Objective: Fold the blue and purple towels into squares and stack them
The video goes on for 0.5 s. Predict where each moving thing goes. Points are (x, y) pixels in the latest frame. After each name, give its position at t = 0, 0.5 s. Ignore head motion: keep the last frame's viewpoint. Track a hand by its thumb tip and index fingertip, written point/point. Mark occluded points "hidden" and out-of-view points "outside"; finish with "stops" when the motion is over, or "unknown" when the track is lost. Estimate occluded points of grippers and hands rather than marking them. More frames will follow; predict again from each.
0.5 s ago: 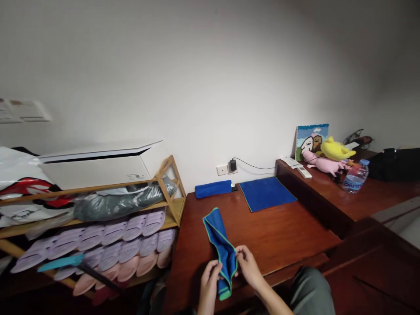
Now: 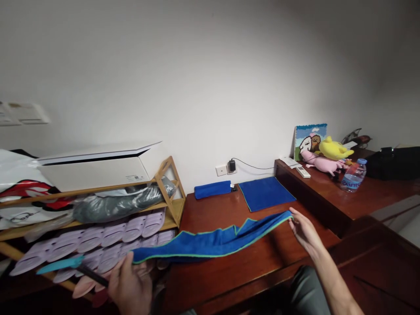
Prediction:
blue towel with green trim: (213, 243) (231, 244)
left hand: (149, 259)/(140, 243) (148, 217)/(144, 212)
right hand: (289, 213)/(289, 208) (311, 193)/(311, 186)

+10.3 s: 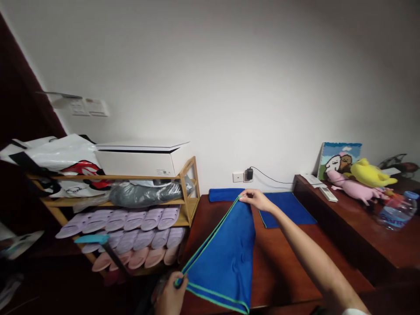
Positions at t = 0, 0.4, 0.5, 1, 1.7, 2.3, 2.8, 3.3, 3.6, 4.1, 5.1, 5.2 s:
blue towel with green trim: (226, 258) (239, 226) (241, 222) (248, 231) (242, 257) (235, 252) (229, 260) (230, 256) (235, 254) stops
right hand: (239, 199)/(239, 199) (279, 185)/(277, 184) (289, 187)/(287, 186) (304, 203)/(301, 201) (280, 207)/(279, 207) (253, 266)/(255, 250) (252, 248)/(252, 236) (246, 236)/(245, 225) (246, 232)/(246, 223) (245, 225)/(247, 217) stops

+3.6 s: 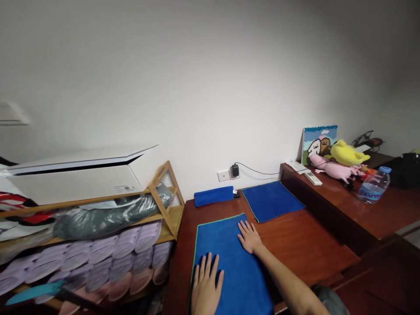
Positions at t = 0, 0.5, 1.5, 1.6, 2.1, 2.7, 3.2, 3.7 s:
left hand: (218, 275)/(218, 257) (230, 240)/(230, 228) (228, 229)/(228, 221) (231, 232)/(231, 223) (218, 247)/(217, 235) (201, 274)/(198, 258) (242, 257)/(241, 244) (201, 285)/(199, 267)
right hand: (238, 233)/(238, 223) (237, 226)/(238, 216) (236, 223)/(238, 214) (236, 223)/(238, 214) (239, 235)/(240, 224) (240, 245)/(241, 232) (246, 254)/(246, 240) (246, 261)/(246, 245)

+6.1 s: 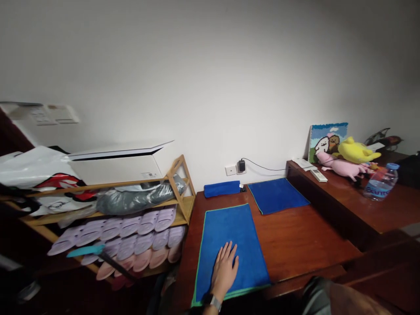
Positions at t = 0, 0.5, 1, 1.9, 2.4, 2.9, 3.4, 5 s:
blue towel with green trim: (231, 245) (231, 245) (231, 245) (231, 245) (231, 245) (231, 245) (231, 245) (221, 240)
left hand: (235, 258)/(237, 245) (235, 258)/(237, 245) (235, 258)/(237, 245) (237, 224)/(237, 216) (214, 217)/(211, 211) (234, 229)/(233, 220) (240, 243)/(240, 230) (216, 267)/(218, 261)

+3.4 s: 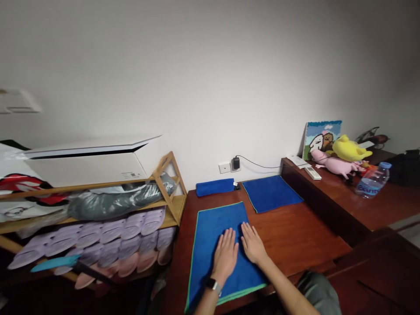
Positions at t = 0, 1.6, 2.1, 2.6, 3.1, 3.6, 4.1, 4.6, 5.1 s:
blue towel with green trim: (223, 249) (215, 242) (226, 245) (263, 263) (272, 183) (268, 187) (268, 191) (267, 196) (268, 194)
dark blue-purple towel: (271, 192) (271, 192) (271, 192) (271, 192) (271, 192) hidden hidden hidden (274, 210)
left hand: (235, 243)/(235, 229) (210, 271)/(212, 264) (183, 243)/(181, 240) (199, 233)/(195, 229) (237, 164)/(233, 166) (252, 201)/(254, 200) (257, 206)/(261, 207) (252, 217)/(255, 216) (249, 212)/(255, 213)
right hand: (243, 235)/(241, 223) (252, 225)/(244, 220) (278, 216)/(274, 214) (335, 226)/(325, 223) (310, 162)/(306, 162) (300, 188)/(296, 186) (299, 201)/(294, 197) (301, 208)/(296, 204) (303, 206)/(297, 204)

